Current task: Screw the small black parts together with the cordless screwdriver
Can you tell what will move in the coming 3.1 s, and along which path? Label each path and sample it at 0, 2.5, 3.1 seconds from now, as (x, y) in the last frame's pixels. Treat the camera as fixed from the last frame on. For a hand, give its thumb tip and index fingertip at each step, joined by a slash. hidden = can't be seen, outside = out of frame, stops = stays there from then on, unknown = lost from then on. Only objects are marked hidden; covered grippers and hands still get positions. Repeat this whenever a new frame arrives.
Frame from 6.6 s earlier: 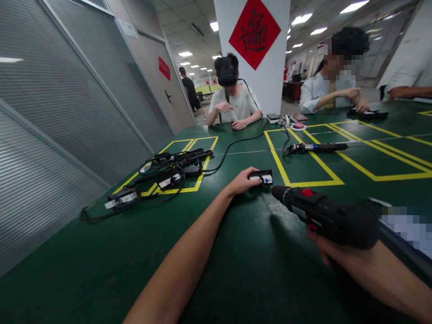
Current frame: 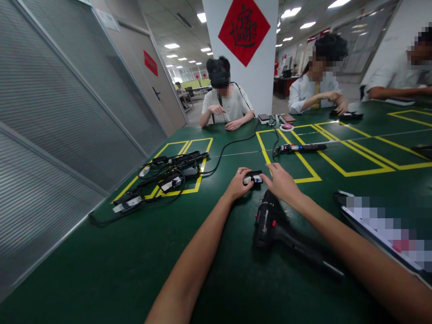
left hand: (253, 183)/(253, 171) (175, 221)/(181, 218) (222, 199)/(224, 188)

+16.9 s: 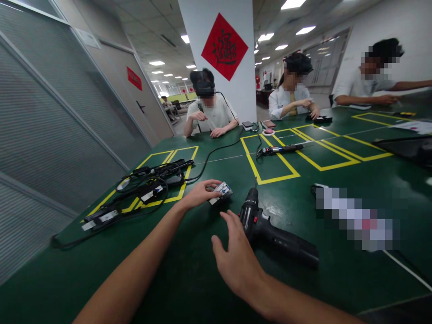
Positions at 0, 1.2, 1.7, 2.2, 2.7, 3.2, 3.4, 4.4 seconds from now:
black and red cordless screwdriver: (262, 229) (262, 229) (253, 226) (264, 222) (272, 190) (287, 194) stops
small black housing with white insert: (220, 193) (231, 186) stops
left hand: (221, 194)/(223, 184) (224, 180)/(224, 175) unknown
right hand: (217, 236)/(222, 212) (268, 233)/(256, 208) (270, 234)/(257, 212) (270, 228)/(259, 203) (272, 202)/(269, 191) (274, 208)/(276, 209) (274, 209)/(276, 210) (274, 204)/(271, 200)

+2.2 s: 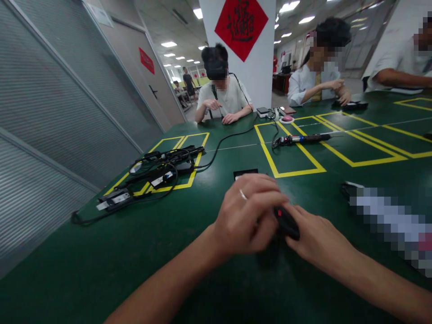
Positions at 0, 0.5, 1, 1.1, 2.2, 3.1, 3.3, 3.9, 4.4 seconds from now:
black and red cordless screwdriver: (285, 223) (300, 187) (325, 194) (332, 197) (329, 194) (315, 198) (319, 195) (318, 193) (321, 201)
left hand: (272, 213)/(289, 212) (238, 179)/(237, 172) (243, 181)/(237, 170) (245, 182)/(238, 170) (245, 177)/(241, 168) (249, 181)/(246, 170) (249, 181)/(247, 170) unknown
right hand: (290, 230)/(278, 200) (296, 201)/(293, 187) (301, 209)/(303, 210) (302, 210)/(301, 211) (301, 204)/(296, 198) (300, 204)/(300, 220) (303, 203)/(303, 220) (300, 199)/(289, 203) (301, 211)/(294, 201)

